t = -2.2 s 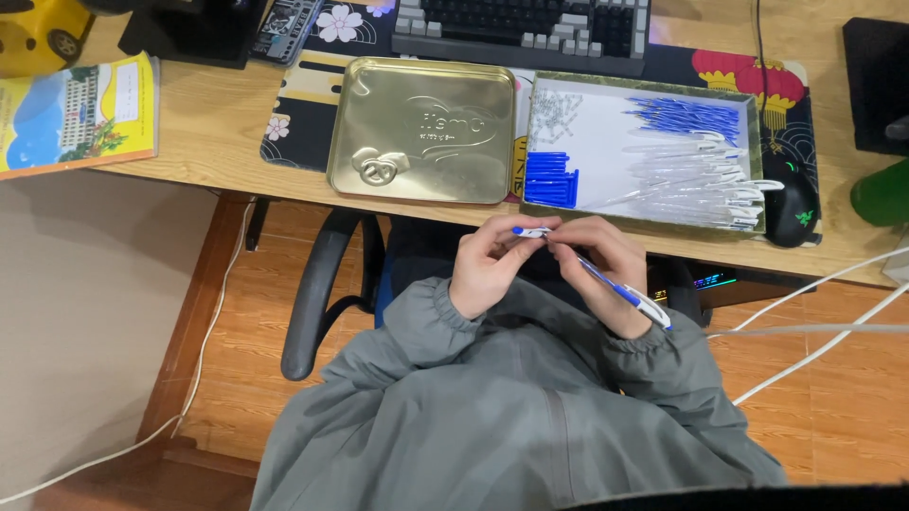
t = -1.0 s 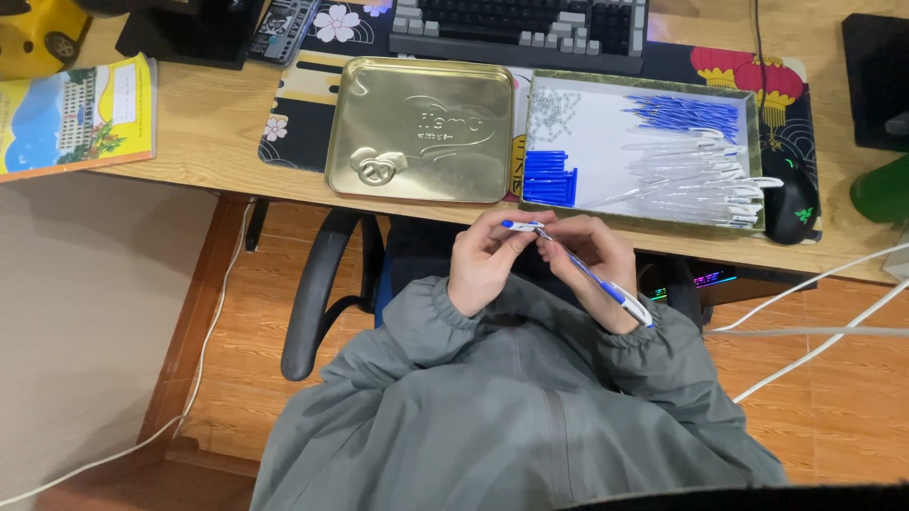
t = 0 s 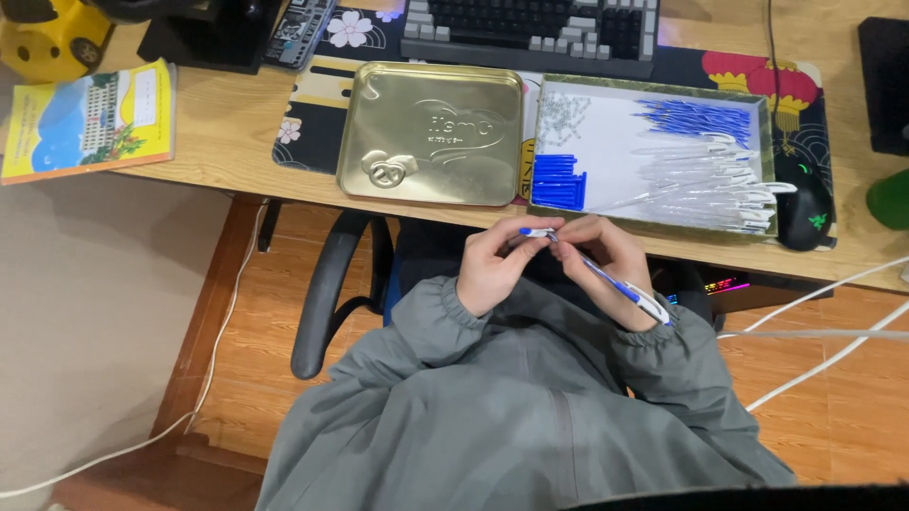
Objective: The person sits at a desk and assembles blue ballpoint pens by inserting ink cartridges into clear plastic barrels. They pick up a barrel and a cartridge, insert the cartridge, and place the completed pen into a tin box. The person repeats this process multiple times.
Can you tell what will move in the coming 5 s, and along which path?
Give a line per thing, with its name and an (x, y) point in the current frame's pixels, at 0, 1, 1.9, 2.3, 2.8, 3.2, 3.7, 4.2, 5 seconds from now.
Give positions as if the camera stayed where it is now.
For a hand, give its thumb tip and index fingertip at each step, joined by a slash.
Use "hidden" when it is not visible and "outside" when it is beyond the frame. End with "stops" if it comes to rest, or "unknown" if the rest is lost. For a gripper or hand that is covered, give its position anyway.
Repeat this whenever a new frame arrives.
clear pen barrel with white clip: (540, 233) (563, 249) (550, 227) (594, 209) (760, 189) hidden hidden hidden hidden
clear pen with white clip: (616, 284) (593, 244) (611, 272) (627, 258) (764, 268) (683, 252) (596, 136) (609, 228) (734, 185)
blue ink cartridge: hidden hidden hidden hidden (607, 235) (592, 220) (575, 192) (548, 209) hidden
left hand: (547, 236)/(550, 217) (568, 254)/(577, 235) (510, 200)/(516, 194) (550, 219)/(559, 219) (567, 251)/(577, 244) (561, 243)/(567, 234) (552, 230)/(558, 226) (544, 224)/(555, 221) (577, 247)/(589, 227)
right hand: (556, 247)/(559, 237) (566, 199)/(564, 189) (564, 224)/(556, 209) (585, 206)/(586, 197) (768, 182)/(734, 182) (619, 193)/(637, 220) (562, 121)/(571, 134) (547, 193)/(541, 187) (736, 161)/(726, 149)

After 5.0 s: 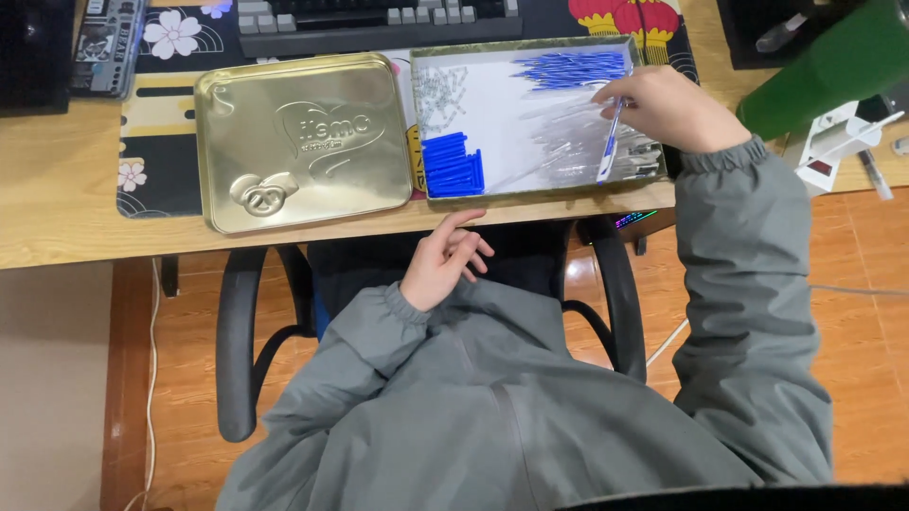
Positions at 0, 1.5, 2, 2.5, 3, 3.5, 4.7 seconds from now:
clear pen with white clip: (612, 136) hidden hidden hidden (624, 343) (508, 297) (416, 227)
blue pen plunger: hidden hidden hidden hidden (687, 349) (514, 301) (407, 182)
left hand: (476, 237)/(484, 213) (461, 236)/(473, 242) (438, 233)/(445, 237) (438, 235)/(447, 238) (474, 311)/(495, 270) (480, 327)/(483, 281) (418, 214)/(421, 193)

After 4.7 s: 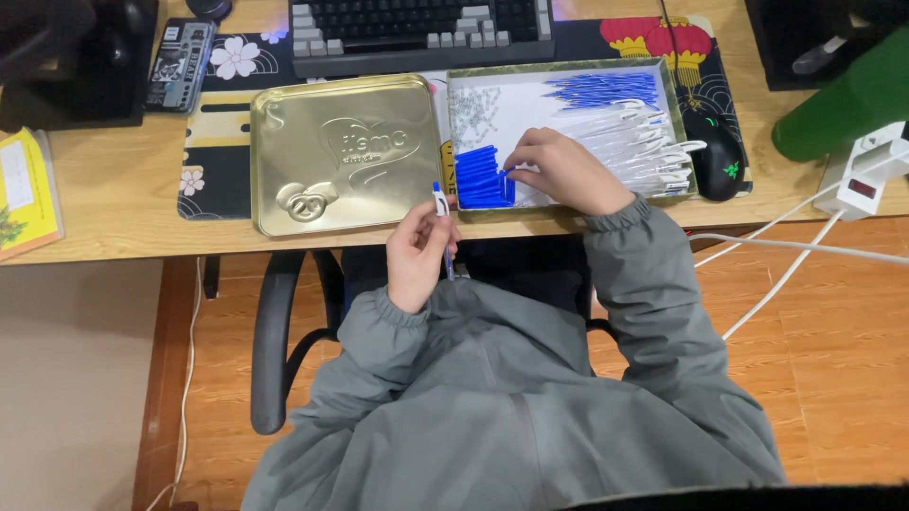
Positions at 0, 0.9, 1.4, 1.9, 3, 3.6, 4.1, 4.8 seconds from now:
clear pen with white clip: (445, 230) (442, 236) (438, 239) (464, 253) (440, 231) (438, 241) (412, 220) (455, 231)
blue ink cartridge: hidden hidden (575, 72) (502, 225) (481, 259) (492, 247) (532, 195) (578, 136)
blue pen plunger: (438, 187) (444, 187) (431, 193) (445, 220) (415, 213) (425, 234) (413, 211) (456, 225)
left hand: (447, 218)/(450, 198) (452, 220)/(438, 183) (431, 215)/(432, 193) (459, 240)/(459, 211) (432, 227)/(436, 198) (441, 235)/(440, 215) (417, 223)/(424, 205) (453, 233)/(470, 224)
right hand: (511, 175)/(510, 171) (585, 99)/(588, 99) (579, 74)/(583, 66) (481, 231)/(482, 223) (451, 243)/(445, 240) (455, 237)/(453, 237) (554, 156)/(546, 155) (508, 207)/(494, 189)

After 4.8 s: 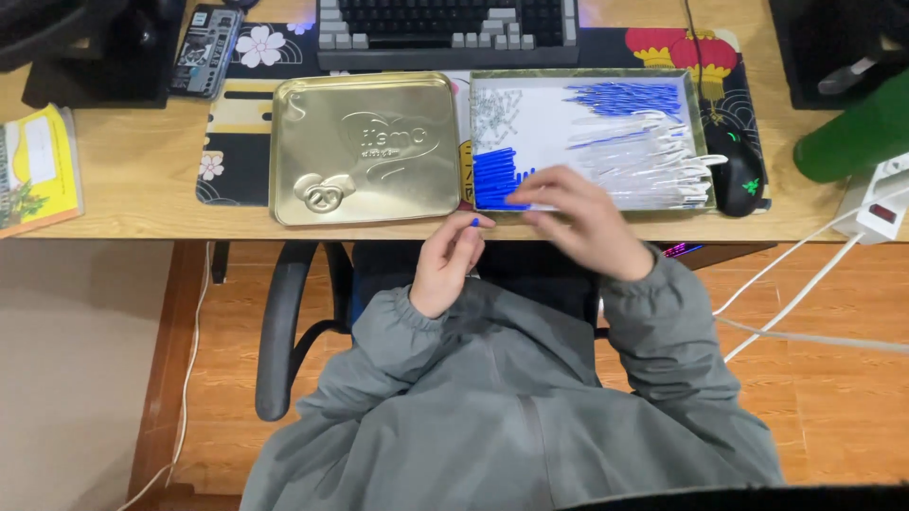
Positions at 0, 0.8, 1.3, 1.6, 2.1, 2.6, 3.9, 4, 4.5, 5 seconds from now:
clear pen with white clip: (473, 229) (456, 247) (445, 259) (447, 265) (526, 192) (543, 135) hidden hidden hidden hidden
blue ink cartridge: hidden hidden hidden hidden hidden (506, 214) (462, 177) (461, 200) hidden hidden
blue pen plunger: (474, 223) (518, 213) hidden hidden hidden hidden hidden hidden hidden hidden
left hand: (471, 230)/(489, 223) (478, 231)/(497, 236) (441, 216)/(458, 211) (427, 213)/(441, 210) (485, 234)/(495, 223) (493, 236)/(501, 226) (454, 209)/(460, 200) (462, 214)/(466, 201) (468, 213)/(483, 193) (465, 209)/(483, 199)
right hand: (530, 207)/(517, 189) (516, 195)/(517, 191) (489, 194)/(482, 181) (469, 246)/(457, 222) (495, 216)/(492, 203) (517, 157)/(507, 164) (465, 179)/(456, 166) (458, 192)/(451, 181) (618, 105)/(634, 82) (639, 102)/(637, 96)

